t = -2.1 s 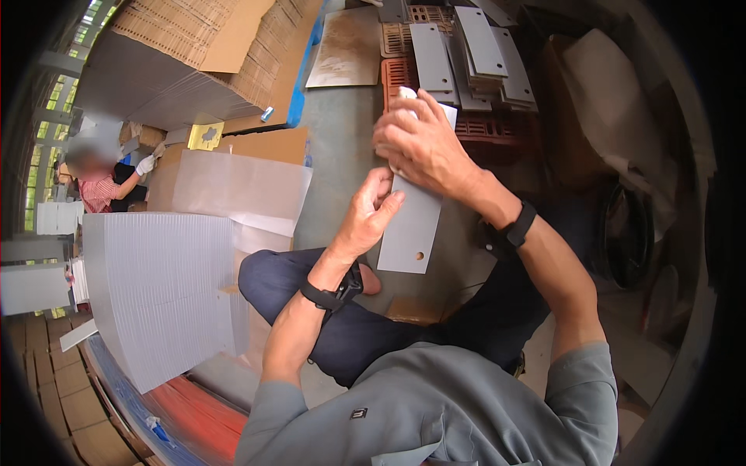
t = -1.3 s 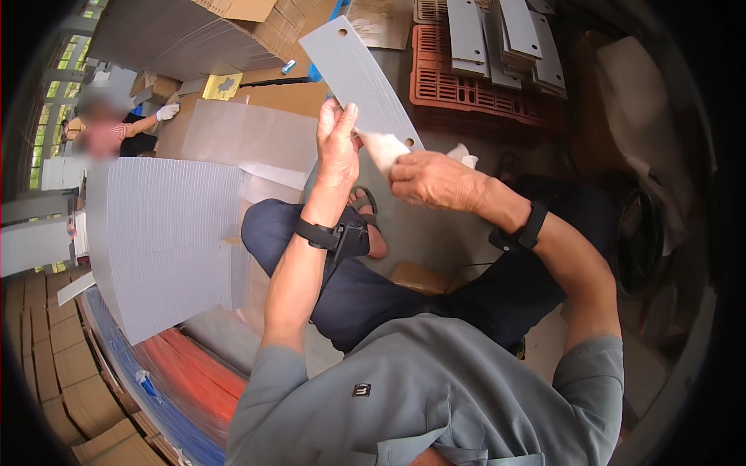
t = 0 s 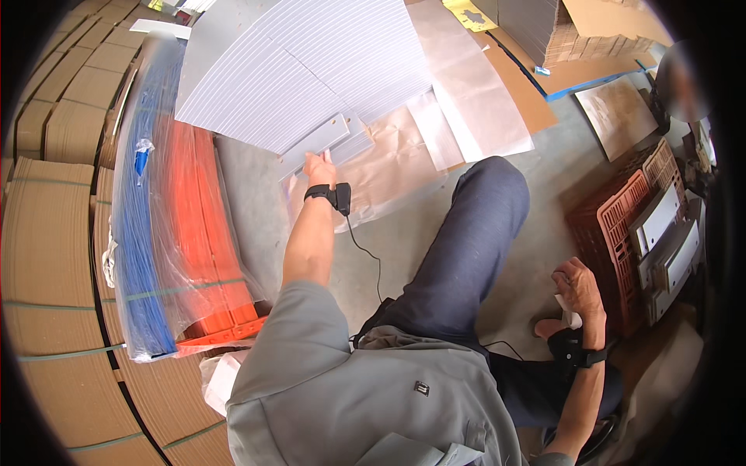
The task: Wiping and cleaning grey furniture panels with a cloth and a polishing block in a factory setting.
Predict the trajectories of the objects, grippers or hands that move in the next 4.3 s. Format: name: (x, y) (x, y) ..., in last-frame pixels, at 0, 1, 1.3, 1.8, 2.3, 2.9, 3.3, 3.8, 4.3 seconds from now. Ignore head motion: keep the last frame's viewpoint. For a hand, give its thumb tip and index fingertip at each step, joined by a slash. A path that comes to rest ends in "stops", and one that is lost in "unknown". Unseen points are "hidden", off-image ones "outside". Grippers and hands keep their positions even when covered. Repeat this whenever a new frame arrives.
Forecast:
grey panel with two holes: (660, 219) (660, 219) (660, 219) (647, 199) (640, 277) (611, 259) (619, 259) (616, 263) (607, 274)
cream wiping cloth: (568, 310) (563, 300) (568, 304) (580, 322) (663, 260) (614, 304) (606, 306) (600, 299) (605, 261)
left hand: (305, 152)/(310, 154) (499, 104)/(497, 108) (636, 209)/(621, 197) (630, 200)/(621, 196) (603, 255)/(599, 244) (546, 244)/(544, 234) (544, 234)/(543, 222) (579, 255)/(583, 221) (580, 263)/(586, 244)
right hand: (555, 280)/(556, 277) (560, 277)/(567, 276) (571, 281)/(578, 282) (594, 302)/(594, 303) (636, 263)/(650, 260) (640, 279)/(634, 263) (619, 276)/(613, 269) (621, 265)/(611, 268) (600, 266)/(621, 250)

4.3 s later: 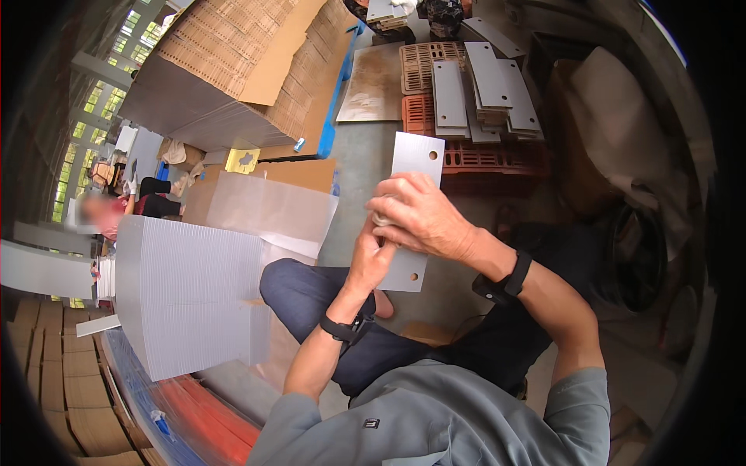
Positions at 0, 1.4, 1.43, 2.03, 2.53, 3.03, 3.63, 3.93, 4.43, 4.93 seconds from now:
grey panel with two holes: (409, 212) (374, 198) (367, 197) (315, 219) (386, 234) (366, 238) (370, 225) (365, 235) (281, 257) (258, 292)
cream wiping cloth: (382, 218) (362, 218) (363, 232) (377, 231) (435, 179) (439, 193) (422, 213) (380, 177) (334, 300) (316, 232)
left hand: (398, 231)/(392, 214) (359, 208)/(367, 198) (352, 207)/(358, 197) (323, 213)/(342, 205) (392, 245)/(406, 266) (377, 247)/(391, 272) (332, 221)/(389, 210) (341, 228)/(388, 213) (267, 262)/(298, 232) (249, 299)/(277, 265)
right hand: (386, 224)/(380, 197) (372, 232)/(369, 222) (374, 251)/(372, 243) (391, 227)/(387, 216) (401, 118)/(407, 110) (411, 138)/(408, 132) (387, 164)/(393, 159) (380, 144)/(382, 133) (352, 324)/(347, 318) (304, 213)/(302, 205)

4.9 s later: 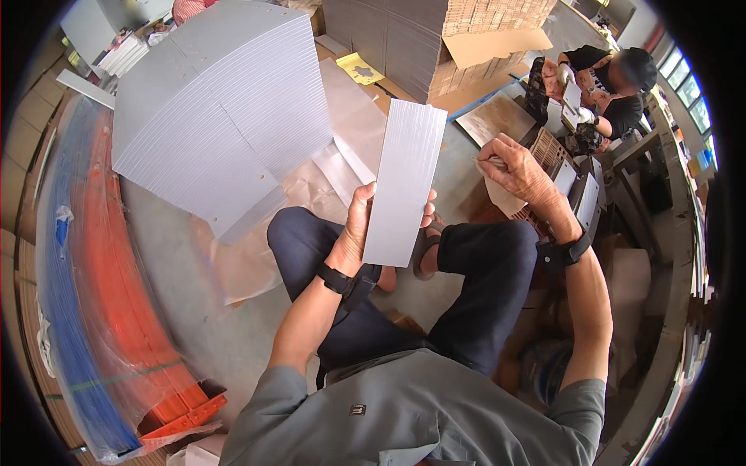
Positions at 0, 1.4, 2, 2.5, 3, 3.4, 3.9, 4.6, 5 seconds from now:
grey panel with two holes: (403, 183) (377, 136) (380, 143) (381, 147) (384, 149) stops
cream wiping cloth: (504, 192) (412, 116) stops
left hand: (372, 179)/(422, 177) (356, 119)/(386, 138) (362, 126)/(390, 151) (358, 128)/(390, 156) (360, 129)/(395, 160) (361, 129)/(398, 159) (371, 126)/(395, 163) (382, 128)/(392, 159) (381, 131)/(393, 159)
right hand: (483, 167)/(486, 161) (425, 110)/(422, 108) (426, 111)/(427, 100) (424, 119)/(423, 110) (421, 128)/(425, 111) (422, 132)/(423, 114) (422, 127)/(424, 117) stops

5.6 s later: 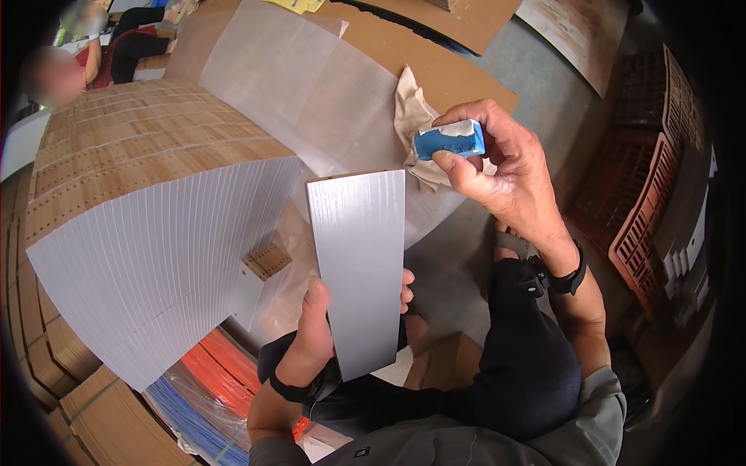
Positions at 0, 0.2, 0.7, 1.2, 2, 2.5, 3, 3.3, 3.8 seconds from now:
grey panel with two holes: (361, 274) (357, 272) (372, 267) (359, 238) (383, 268) (393, 270) stops
blue and white polishing block: (449, 140) (468, 120) (461, 39) (454, 21) (418, 93) (417, 141) (403, 156) (400, 155) hidden
left hand: (306, 275)/(392, 258) (305, 255)/(387, 247) (343, 247)/(351, 239) (343, 233)/(332, 231) (365, 257)/(352, 247) (377, 262)/(365, 247) unknown
right hand: (446, 163)/(448, 135) (465, 132)/(460, 111) (470, 46)/(469, 37) (460, 29)/(461, 16) (433, 88)/(413, 81) (432, 150)/(415, 123) (430, 165)/(405, 144) (424, 160)/(402, 142) unknown

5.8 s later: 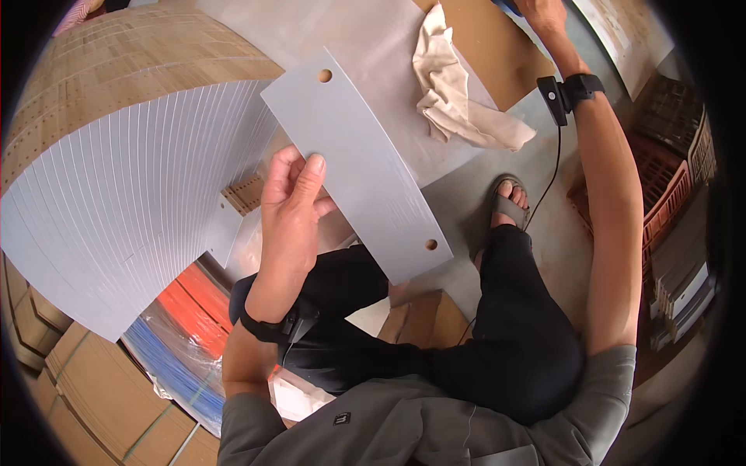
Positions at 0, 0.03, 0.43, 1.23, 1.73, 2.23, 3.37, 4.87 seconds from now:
grey panel with two holes: (359, 167) (354, 168) (350, 178) (244, 315) (203, 263) (231, 211) (203, 300) hidden
grey panel with two holes: hidden hidden hidden hidden hidden hidden outside (701, 296)
cream wiping cloth: (452, 96) (452, 96) (452, 96) (479, 69) (389, 441) (389, 419) (423, 398) (632, 399)
blue and white polishing block: (508, 5) (503, 5) (510, 19) outside stops
left hand: (314, 160)/(318, 151) (310, 157)/(314, 150) (301, 167)/(307, 168) (262, 225)/(266, 212) (207, 261)/(212, 252) (238, 215)/(244, 206) (425, 358)/(401, 298) (676, 240)/(659, 234)
right hand: outside outside (521, 31)/(524, 19) (497, 88)/(503, 72) (545, 408)/(574, 386) (448, 402)/(450, 387) (463, 371)/(479, 347) (632, 380)/(642, 370)

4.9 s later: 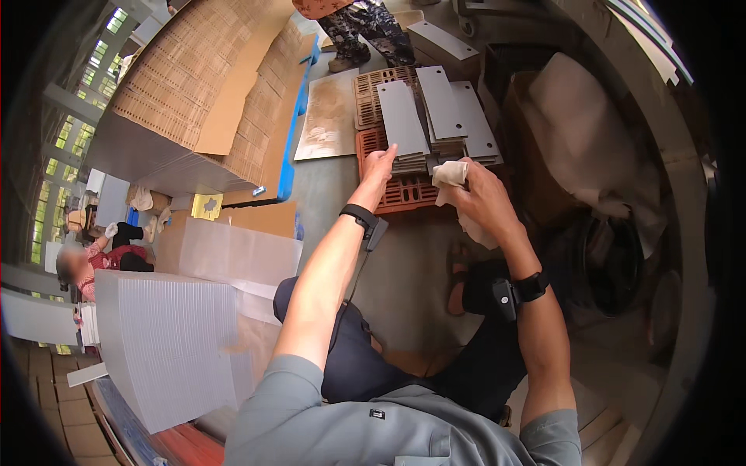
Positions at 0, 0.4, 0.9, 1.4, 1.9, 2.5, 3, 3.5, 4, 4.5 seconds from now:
grey panel with two holes: (402, 118) (399, 120) (425, 227) (364, 307) (325, 299) (341, 300) (346, 291) stops
cream wiping cloth: (452, 181) (464, 175) (426, 160) (358, 204) (400, 149) (340, 215) (381, 185) (374, 205) (373, 207) (396, 166)
left hand: (395, 146)/(393, 162) (392, 147)/(389, 151) (390, 260)/(390, 239) (355, 283)/(397, 270) (299, 270)/(363, 261) (317, 257)/(375, 253) (327, 262)/(384, 258) (333, 262)/(383, 262) stops
right hand: (452, 186)/(452, 175) (459, 177)/(460, 164) (417, 150)/(428, 124) (345, 196)/(347, 180) (390, 133)/(397, 119) (330, 214)/(314, 188) (364, 189)/(359, 161) (358, 221)/(345, 189) (358, 217)/(346, 190) (372, 163)/(378, 136)

